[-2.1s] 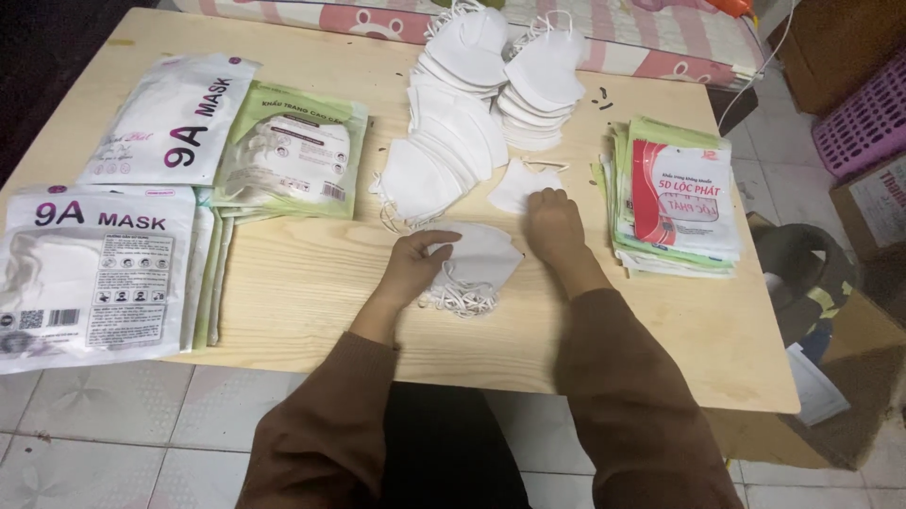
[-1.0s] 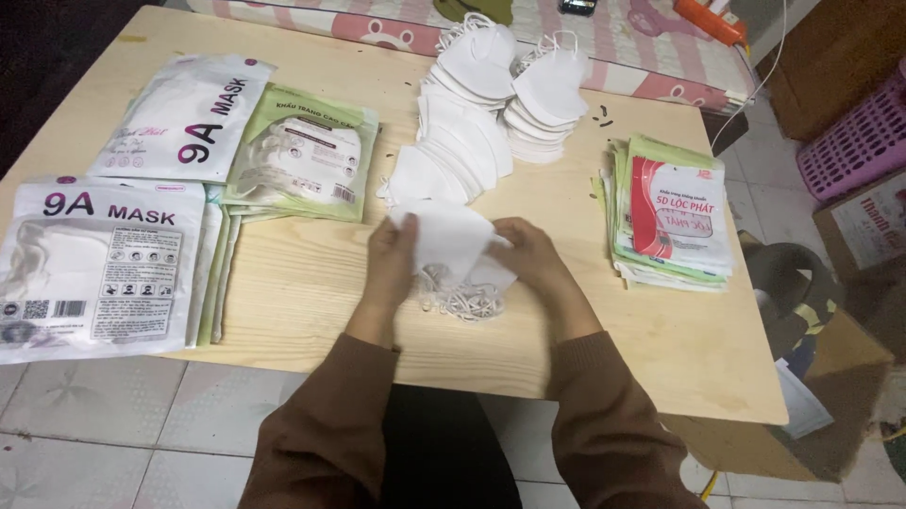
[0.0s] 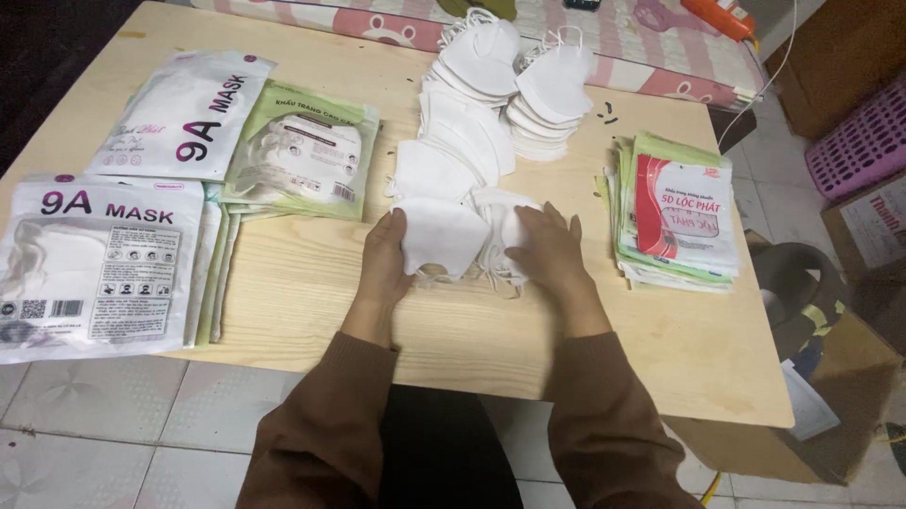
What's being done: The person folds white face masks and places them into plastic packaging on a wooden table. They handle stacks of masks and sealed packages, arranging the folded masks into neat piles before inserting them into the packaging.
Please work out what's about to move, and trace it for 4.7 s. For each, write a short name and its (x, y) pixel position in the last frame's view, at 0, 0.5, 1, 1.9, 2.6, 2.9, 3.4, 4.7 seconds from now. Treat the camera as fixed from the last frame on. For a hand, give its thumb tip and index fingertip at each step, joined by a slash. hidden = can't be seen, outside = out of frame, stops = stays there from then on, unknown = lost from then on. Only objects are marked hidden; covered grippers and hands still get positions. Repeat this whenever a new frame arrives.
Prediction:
bunch of folded white face masks: (442, 235) (446, 239) (446, 246) (466, 259) (474, 267) (470, 267) (479, 273) (468, 260)
stack of folded white face masks: (507, 232) (523, 229) (521, 210) stops
left hand: (400, 211)/(413, 206) (401, 219)/(411, 211) (420, 226)/(431, 218) (445, 228)/(456, 223) (443, 234)/(460, 235) (450, 238)/(461, 239) (447, 235)/(458, 236) (444, 231)/(450, 227)
right hand: (508, 252)/(515, 211) (531, 217)/(543, 206) (537, 229)/(550, 218) (485, 239)/(496, 229) (490, 244)/(498, 232) (488, 243)/(495, 233) (498, 250)/(503, 237) (521, 227)/(543, 200)

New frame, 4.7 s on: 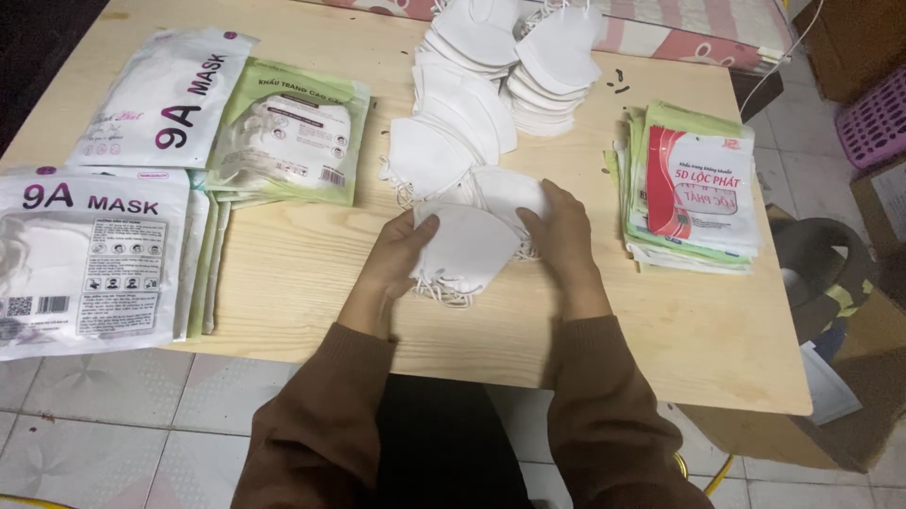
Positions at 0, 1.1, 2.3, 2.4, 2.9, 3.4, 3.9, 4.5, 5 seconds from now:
left hand: (438, 219)/(445, 213) (427, 209)/(439, 206) (431, 214)/(438, 207) (431, 215)/(436, 207) (427, 211)/(432, 204) (423, 206)/(435, 204) (437, 217)/(439, 209) (433, 216)/(435, 208) (430, 213)/(436, 207)
right hand: (522, 211)/(546, 183) (489, 218)/(493, 214) (541, 197)/(547, 191) (542, 197)/(549, 192) (547, 186)/(557, 186) (498, 210)/(505, 204) (534, 187)/(542, 181) (534, 191)/(542, 187) (514, 205)/(515, 203)

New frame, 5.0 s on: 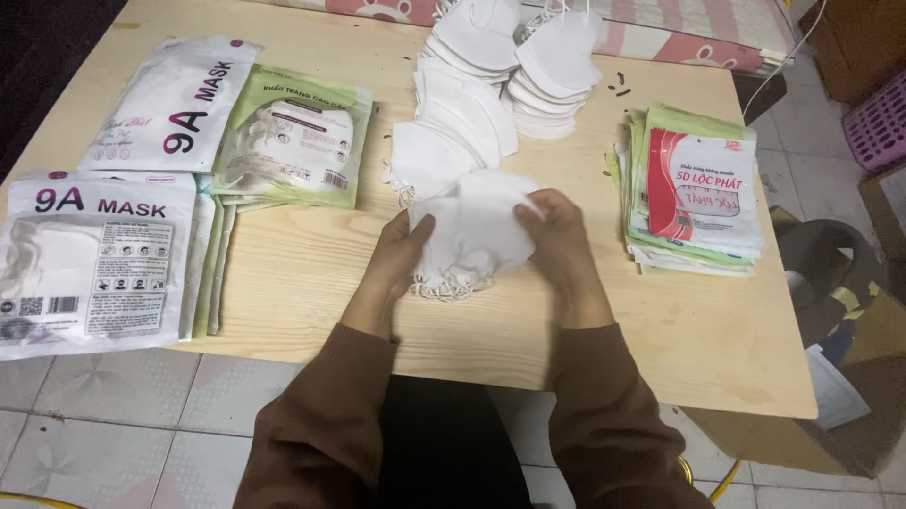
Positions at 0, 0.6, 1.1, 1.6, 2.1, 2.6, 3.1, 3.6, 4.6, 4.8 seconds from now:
right hand: (516, 207)/(516, 205) (512, 199)/(512, 201) (516, 210)/(551, 175) (532, 203)/(542, 198) (527, 199)/(533, 200) (486, 227)/(489, 225) (517, 212)/(551, 181) (514, 214)/(551, 175) (510, 213)/(514, 210) (499, 222)/(503, 218)

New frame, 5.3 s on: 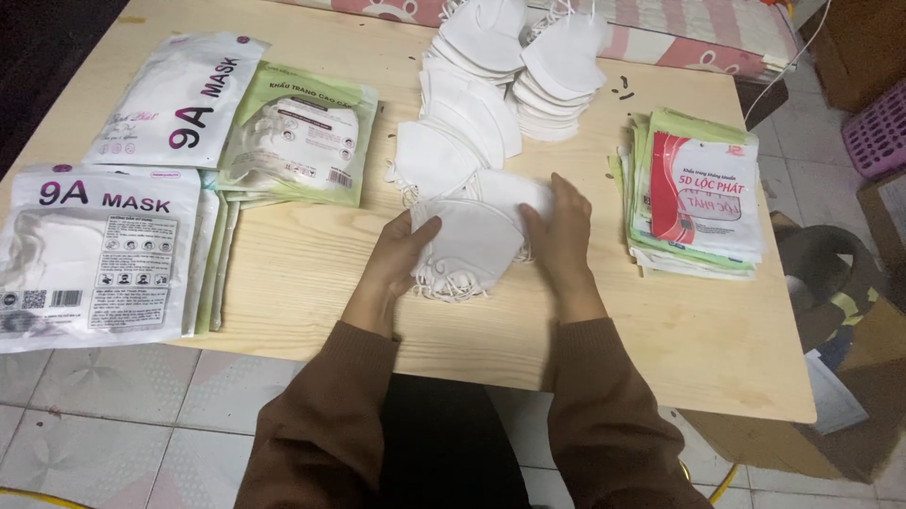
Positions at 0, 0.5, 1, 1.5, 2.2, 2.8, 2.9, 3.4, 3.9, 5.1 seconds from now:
bunch of folded white face masks: (466, 247) (466, 248) (465, 247) (465, 245) (445, 232) (444, 230) (443, 229) (456, 239) (466, 257) (459, 236)
left hand: (440, 218)/(442, 212) (441, 220)/(443, 213) (439, 218)/(440, 213) (443, 218)/(443, 213) (426, 208)/(426, 203) (418, 205)/(416, 197) (420, 207)/(416, 199) (440, 217)/(437, 205) (458, 231)/(455, 218) (385, 199)/(433, 196)
right hand: (526, 208)/(554, 179) (538, 205)/(548, 189) (597, 184)/(601, 190) (508, 217)/(508, 216) (538, 203)/(538, 202) (555, 189)/(515, 188) (553, 191)/(517, 189) (518, 236)/(523, 211) (477, 242)/(487, 226) (457, 261)/(462, 237)

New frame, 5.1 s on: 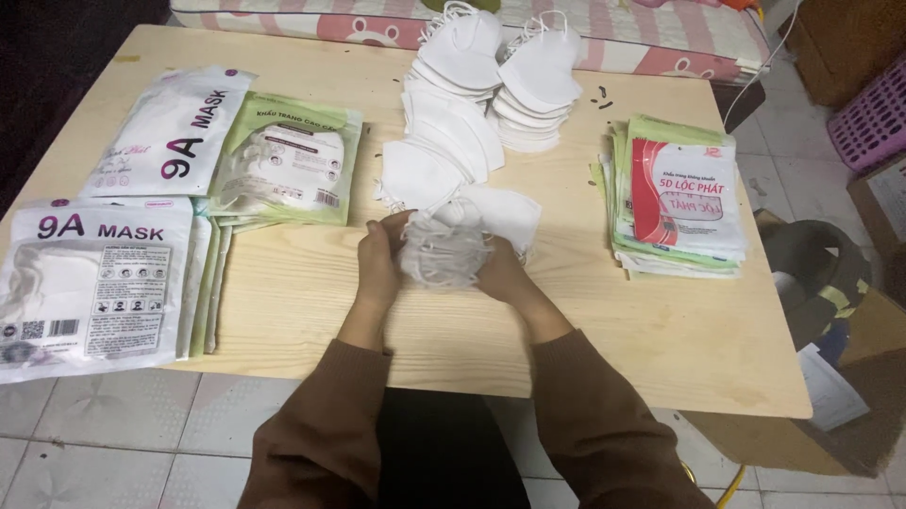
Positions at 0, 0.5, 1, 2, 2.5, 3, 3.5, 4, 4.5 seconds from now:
bunch of folded white face masks: (444, 247) (445, 251) (446, 254) (446, 258) (459, 273) (439, 254) (423, 265) (422, 262) (417, 259)
left hand: (370, 215)/(417, 210) (386, 216)/(422, 213) (396, 222)/(427, 218) (429, 241)/(437, 229) (443, 264)/(446, 233) (400, 214)/(414, 196) (387, 212)/(407, 228) (384, 209)/(416, 231) (391, 203)/(431, 209)
right hand: (444, 272)/(449, 248) (442, 278)/(443, 248) (446, 284)/(443, 250) (461, 289)/(456, 230) (469, 266)/(466, 225) (443, 263)/(457, 239) (431, 282)/(440, 250) (446, 259)/(443, 247) (450, 253)/(449, 217)

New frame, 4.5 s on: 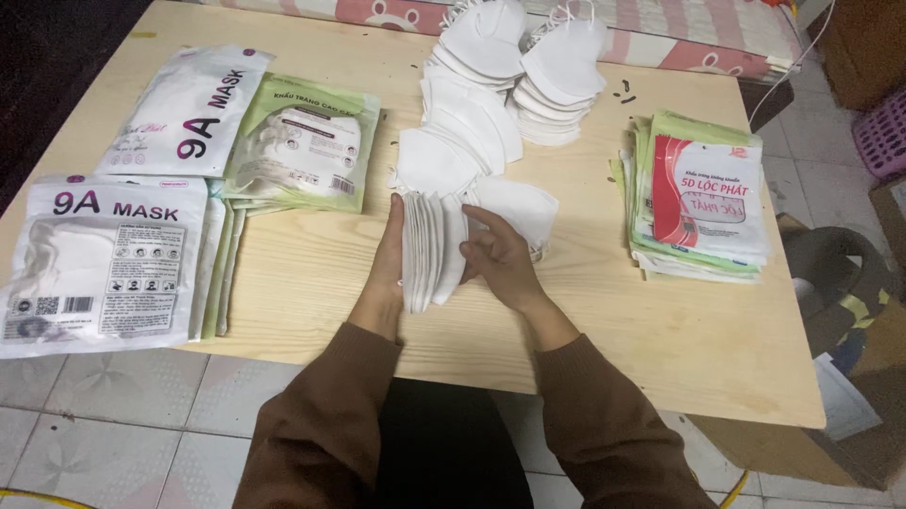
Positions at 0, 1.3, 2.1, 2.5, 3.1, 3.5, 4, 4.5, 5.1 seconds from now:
left hand: (406, 193)/(446, 200) (414, 192)/(456, 202) (409, 200)/(444, 217) (412, 200)/(447, 215) (410, 195)/(443, 214) (410, 197)/(447, 211) (410, 200)/(438, 220) (415, 193)/(452, 205) (410, 198)/(441, 220)
right hand: (463, 246)/(464, 209) (464, 246)/(460, 244) (458, 254)/(452, 236) (458, 257)/(455, 238) (459, 249)/(448, 232) (458, 257)/(453, 235) (461, 245)/(448, 229) (461, 252)/(452, 231) (448, 265)/(447, 230)

